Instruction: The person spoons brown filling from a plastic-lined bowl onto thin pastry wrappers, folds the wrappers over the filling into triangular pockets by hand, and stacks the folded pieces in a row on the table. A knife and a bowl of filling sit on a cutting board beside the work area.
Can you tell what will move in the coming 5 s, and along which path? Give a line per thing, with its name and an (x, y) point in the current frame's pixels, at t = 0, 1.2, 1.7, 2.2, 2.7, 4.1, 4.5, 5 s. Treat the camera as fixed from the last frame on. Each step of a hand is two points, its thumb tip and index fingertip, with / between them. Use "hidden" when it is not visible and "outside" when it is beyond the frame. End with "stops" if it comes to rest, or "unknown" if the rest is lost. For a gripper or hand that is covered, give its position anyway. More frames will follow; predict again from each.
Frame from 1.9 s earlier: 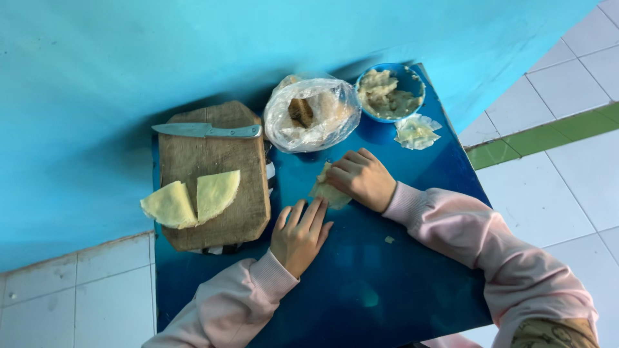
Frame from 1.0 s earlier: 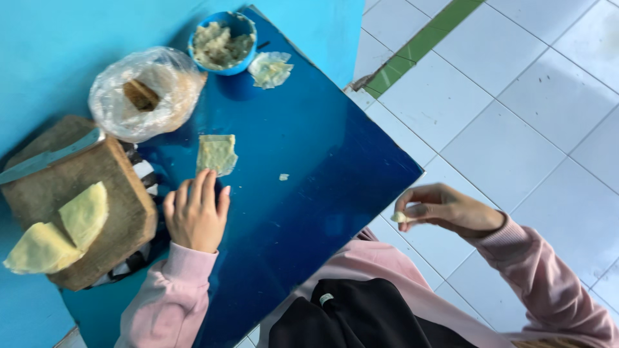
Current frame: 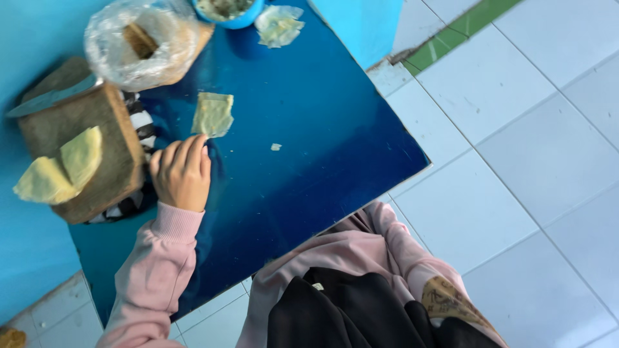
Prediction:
left hand: (205, 149)/(202, 136) (238, 136)/(233, 123) (244, 137)/(235, 121) (240, 135)/(235, 123) (242, 139)/(237, 128) (245, 140)/(241, 130) (243, 138)/(240, 129) (241, 136)/(239, 131)
right hand: (351, 188)/(345, 192) (209, 42)/(190, 38) (196, 26)/(191, 30) (185, 27)/(169, 26) outside (170, 48)/(163, 39) (184, 48)/(170, 43) (196, 42)/(188, 37)

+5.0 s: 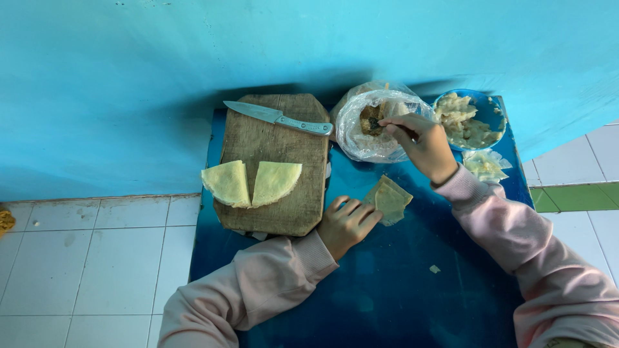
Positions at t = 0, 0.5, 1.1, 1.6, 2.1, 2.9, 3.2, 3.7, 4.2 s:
small dark spoon: (385, 125) (410, 160) (401, 196) (397, 197) (402, 201) (400, 206) (395, 209) (409, 185) (383, 129)
right hand: (389, 130)/(384, 121) (435, 166)/(421, 158) (414, 204)/(405, 193) (412, 209)/(402, 196) (419, 214)/(409, 201) (419, 232)/(404, 211) (415, 235)/(400, 215) (424, 213)/(413, 196) (387, 134)/(386, 127)

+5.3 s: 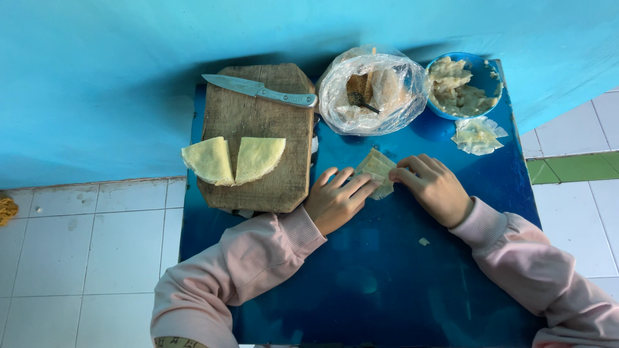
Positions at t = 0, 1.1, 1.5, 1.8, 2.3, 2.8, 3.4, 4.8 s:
left hand: (364, 197)/(375, 184) (368, 198)/(377, 185) (368, 197)/(379, 182) (366, 195)/(380, 177) (362, 194)/(376, 182) (377, 210)/(376, 186) (372, 183)/(372, 178) (364, 185)/(371, 181)
right hand: (400, 184)/(394, 176) (393, 186)/(393, 179) (388, 188)/(387, 175) (387, 189)/(390, 172) (397, 197)/(384, 186) (392, 195)/(386, 187) (386, 184)/(384, 174) (379, 187)/(382, 175)

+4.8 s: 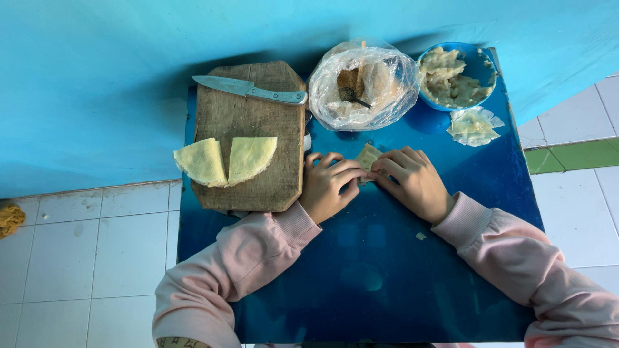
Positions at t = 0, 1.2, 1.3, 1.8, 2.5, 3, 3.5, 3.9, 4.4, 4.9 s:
left hand: (357, 179)/(363, 174) (364, 182)/(364, 178) (367, 183)/(363, 178) (367, 179)/(366, 174) (366, 179)/(364, 174) (365, 177)/(361, 172) (363, 171)/(355, 170) stops
right hand: (371, 180)/(374, 168) (377, 183)/(376, 171) (376, 183)/(375, 171) (378, 177)/(375, 168) (382, 181)/(379, 169) (382, 177)/(378, 167) (376, 164)/(376, 158) (379, 166)/(374, 161) (376, 170)/(372, 160) (375, 162)/(371, 156)

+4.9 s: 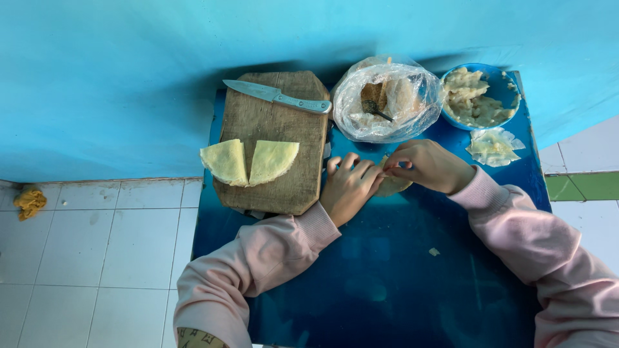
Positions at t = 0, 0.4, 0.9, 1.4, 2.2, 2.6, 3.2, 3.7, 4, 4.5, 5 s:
thin pastry wrapper: (385, 165) (384, 164) (383, 162) (383, 162) (380, 146) (390, 150) outside hidden hidden hidden hidden
left hand: (382, 180)/(379, 174) (380, 176)/(376, 171) (379, 171)/(376, 165) (370, 175)/(376, 161) (368, 168)/(373, 139) (368, 167)/(376, 139) (367, 154)/(376, 143) (357, 147)/(364, 142) (354, 162)/(361, 150) (345, 168)/(350, 160) (362, 179)/(372, 168)
right hand: (391, 175)/(388, 169) (395, 178)/(388, 170) (393, 172)/(385, 165) (396, 168)/(386, 159) (389, 159)/(382, 143) (399, 154)/(399, 146) outside (424, 297)/(411, 289) (428, 287)/(413, 278) (459, 336)/(442, 321) outside/(491, 337)

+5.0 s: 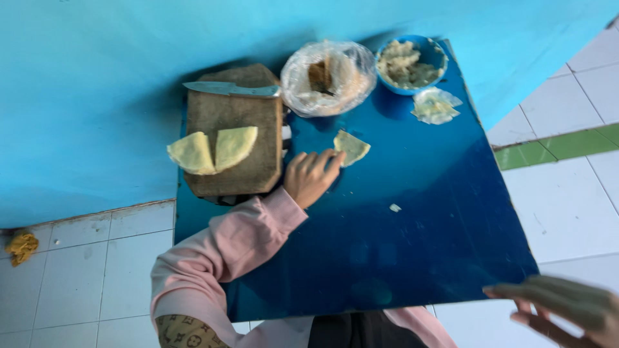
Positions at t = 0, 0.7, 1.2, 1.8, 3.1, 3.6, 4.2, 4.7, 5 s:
small dark spoon: (325, 90) (333, 90) (337, 90) (339, 85) (364, 149) (359, 150) (359, 151) (365, 155) (371, 152)
left hand: (333, 163)/(340, 152) (348, 170)/(346, 163) (348, 173)/(347, 166) (348, 172)/(346, 163) (348, 165)/(341, 158) stops
right hand: (505, 320)/(478, 298) (340, 102)/(344, 90) (338, 100)/(334, 93) (351, 84)/(345, 83) (391, 160)/(376, 149) (390, 163)/(373, 152) (391, 166)/(372, 154) (385, 159)/(376, 153) (389, 155)/(381, 149)

